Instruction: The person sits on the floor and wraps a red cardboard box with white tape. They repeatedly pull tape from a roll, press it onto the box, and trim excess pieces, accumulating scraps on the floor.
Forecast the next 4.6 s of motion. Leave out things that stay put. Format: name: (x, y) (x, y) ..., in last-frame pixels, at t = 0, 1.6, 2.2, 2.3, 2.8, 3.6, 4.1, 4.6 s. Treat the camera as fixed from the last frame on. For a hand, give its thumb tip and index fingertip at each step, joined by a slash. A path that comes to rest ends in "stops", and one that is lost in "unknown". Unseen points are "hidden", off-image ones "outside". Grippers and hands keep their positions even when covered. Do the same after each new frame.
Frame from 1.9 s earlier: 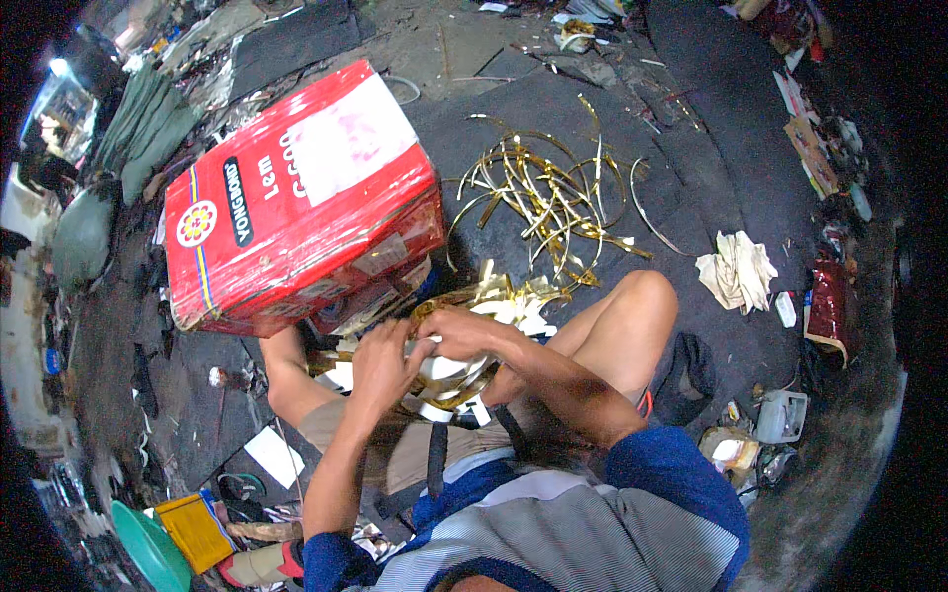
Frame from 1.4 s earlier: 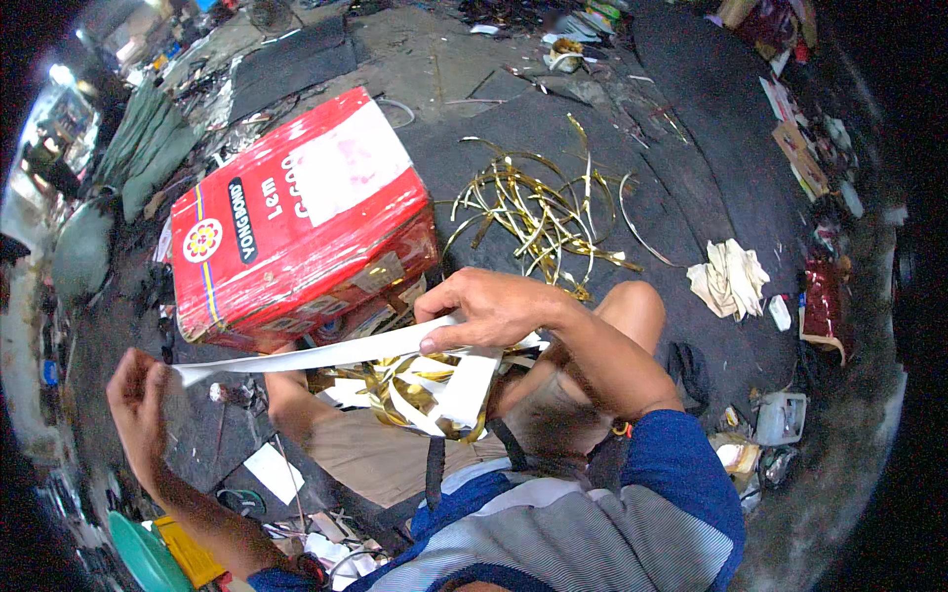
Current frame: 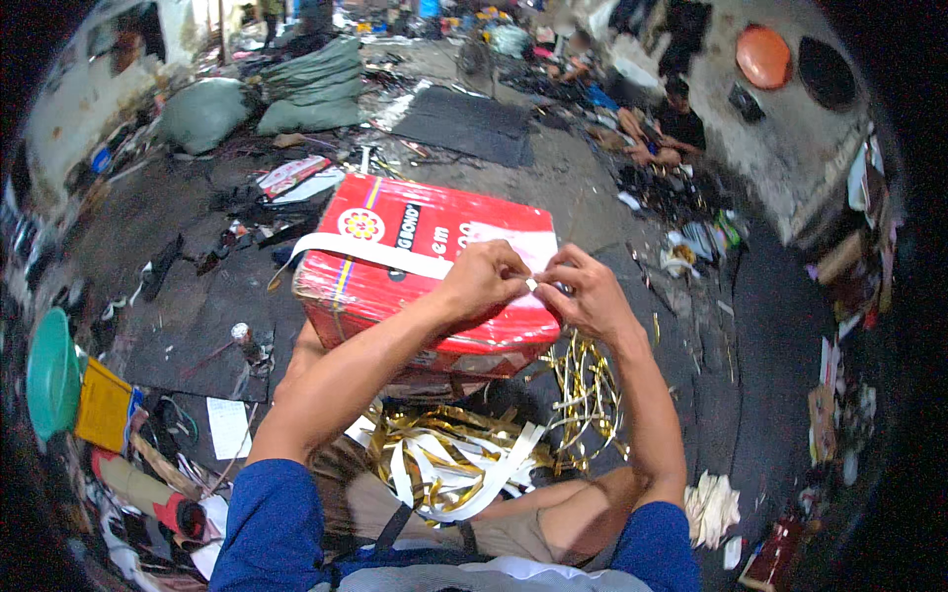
white and gold strip: (412, 262) (414, 276) (412, 272) (418, 276) (529, 286) (524, 347) (516, 363) hidden
left hand: (525, 286)/(522, 278) (550, 283)/(543, 284) (541, 279)/(537, 278) (542, 278)/(538, 276) (537, 278)/(533, 276) (518, 288)/(542, 281) (525, 320)/(551, 275) (541, 315)/(565, 271)
right hand: (543, 291)/(544, 282) (574, 283)/(555, 293) (547, 271)/(546, 284) (539, 298)/(537, 311) (518, 350)/(518, 356) (526, 402)/(533, 404) (546, 412)/(551, 412) (509, 399)/(508, 394)

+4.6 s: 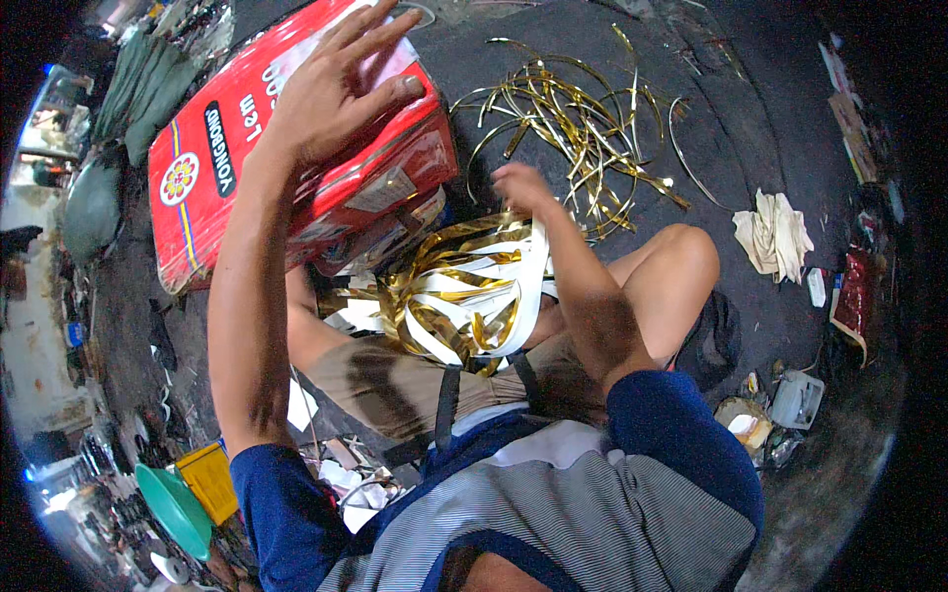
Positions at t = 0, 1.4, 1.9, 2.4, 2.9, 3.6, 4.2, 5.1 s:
white and gold strip: hidden (261, 134) (249, 151) (256, 150) (268, 145) (268, 145) (279, 144) (416, 60)
left hand: (420, 83)/(418, 14) (366, 71)/(357, 50) (374, 77)/(370, 66) (371, 63)/(368, 64) (390, 52)/(383, 52) (412, 37)/(406, 40) (399, 38)/(391, 48) (388, 47)/(384, 50)
right hand: (503, 183)/(501, 178) (382, 61)/(382, 32) (400, 66)/(394, 51) (405, 49)/(412, 37) (408, 30)/(440, 28) (438, 24)/(446, 40) (409, 3)/(424, 17) (460, 96)/(464, 108)

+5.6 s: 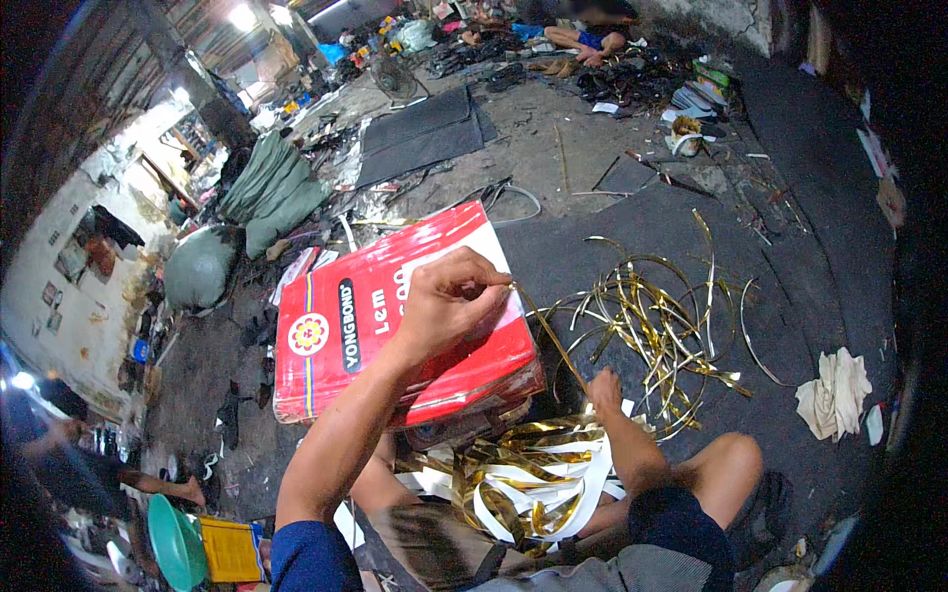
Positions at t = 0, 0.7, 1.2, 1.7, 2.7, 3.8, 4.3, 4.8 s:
white and gold strip: (554, 340) (564, 325) (566, 324) (563, 321) (584, 258) hidden hidden hidden
white and gold strip: hidden hidden hidden hidden hidden (450, 519) (344, 343) (369, 332)
left hand: (503, 285)/(504, 283) (497, 296)/(496, 289) (515, 300)/(498, 284) (505, 297)/(507, 286) (523, 333)/(530, 267) (419, 507)/(420, 501) (220, 358)/(218, 346) (489, 288)/(484, 273)
right hand: (595, 378)/(601, 376) (528, 269)/(531, 277) (519, 273)/(542, 287) (517, 272)/(543, 290) (579, 241)/(588, 246) (477, 530)/(483, 496) (473, 318)/(481, 311) (499, 285)/(503, 265)

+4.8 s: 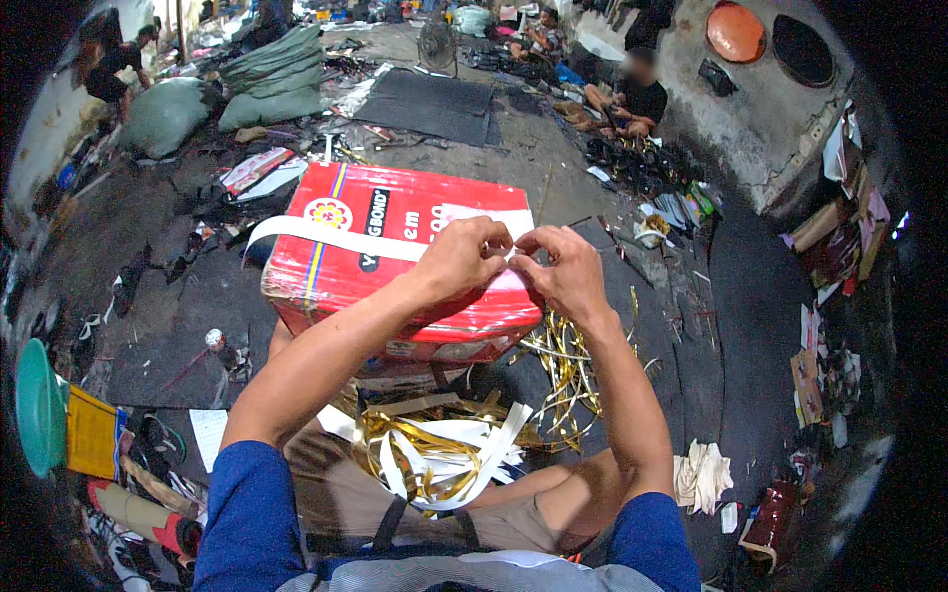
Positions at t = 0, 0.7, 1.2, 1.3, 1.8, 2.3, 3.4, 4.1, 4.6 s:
white and gold strip: (378, 246) (387, 240) (379, 240) (386, 242) (399, 257) (399, 258) (499, 264) (522, 264) (510, 298)
left hand: (506, 259)/(504, 246) (506, 266)/(503, 257) (495, 253)/(491, 250) (500, 253)/(498, 251) (529, 259)/(521, 257) (526, 257)/(519, 258) (514, 255)/(510, 257) stops
right hand: (516, 261)/(525, 248) (523, 267)/(525, 259) (512, 258)/(518, 250) (520, 253)/(527, 251) (540, 255)/(539, 271) (533, 215)/(540, 233) (500, 301)/(497, 314) (532, 216)/(524, 238) (515, 273)/(502, 290)

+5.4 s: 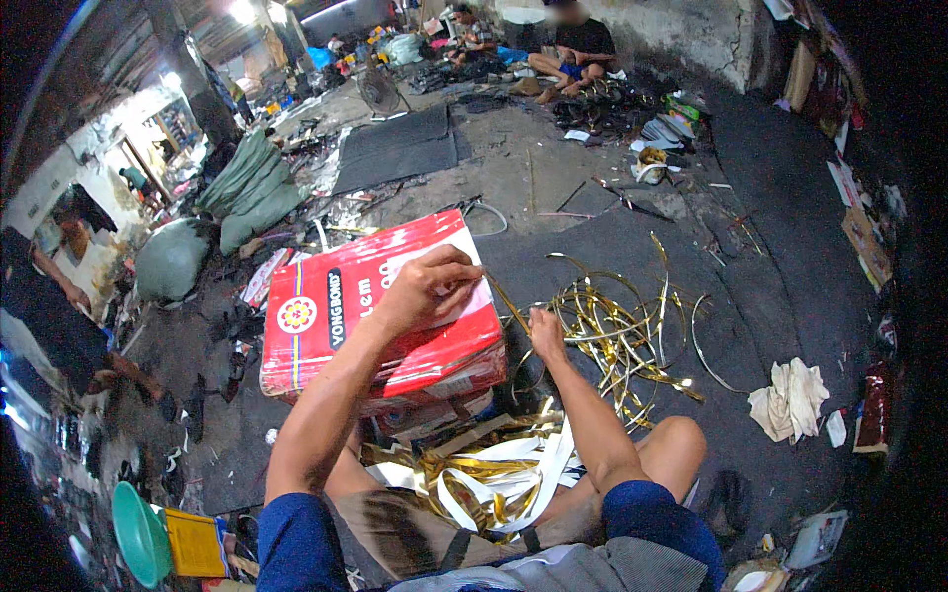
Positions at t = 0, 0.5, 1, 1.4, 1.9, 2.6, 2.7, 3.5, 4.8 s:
white and gold strip: (521, 320) (523, 320) (568, 294) hidden hidden hidden hidden hidden hidden
white and gold strip: hidden hidden hidden hidden (486, 474) (488, 488) (496, 477) (355, 375) (356, 305)
left hand: (470, 288)/(482, 274) (464, 287)/(475, 278) (477, 314)/(482, 266) (491, 318)/(495, 268) (471, 480)/(471, 475) (513, 487)/(500, 448) (519, 489)/(517, 453) (326, 422)/(322, 413) (469, 284)/(463, 275)
right hand: (532, 307)/(531, 322) (538, 308)/(537, 325) (588, 277)/(591, 288) (555, 408)/(549, 396) (513, 474)/(509, 463) (496, 451)/(507, 440) (510, 445)/(520, 433) (493, 245)/(508, 252) (479, 281)/(483, 270)

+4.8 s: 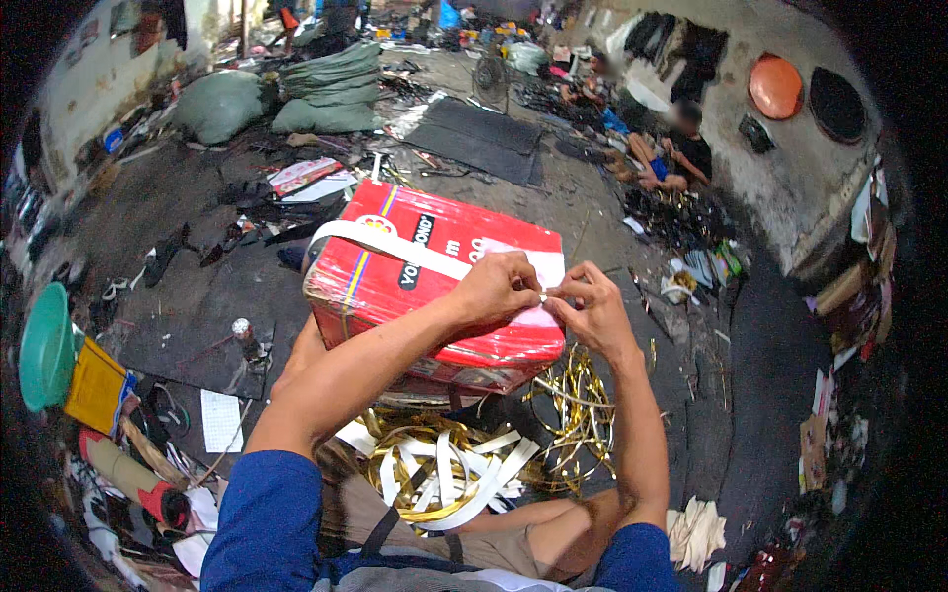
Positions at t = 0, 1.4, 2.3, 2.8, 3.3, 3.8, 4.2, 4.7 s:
white and gold strip: (427, 258) (424, 271) (426, 283) (533, 348) (525, 360) stops
left hand: (536, 299)/(534, 290) (558, 295)/(553, 293) (549, 294)/(545, 293) (550, 295)/(549, 295) (537, 304)/(551, 299) (528, 303)/(552, 298) (519, 300)/(546, 297) (515, 308)/(544, 296)
right hand: (550, 303)/(555, 295) (569, 297)/(563, 309) (543, 314)/(538, 319) (519, 389)/(518, 393) (516, 396)/(515, 399) (519, 402)/(522, 403) (519, 403)/(521, 406) (520, 407)/(530, 407)

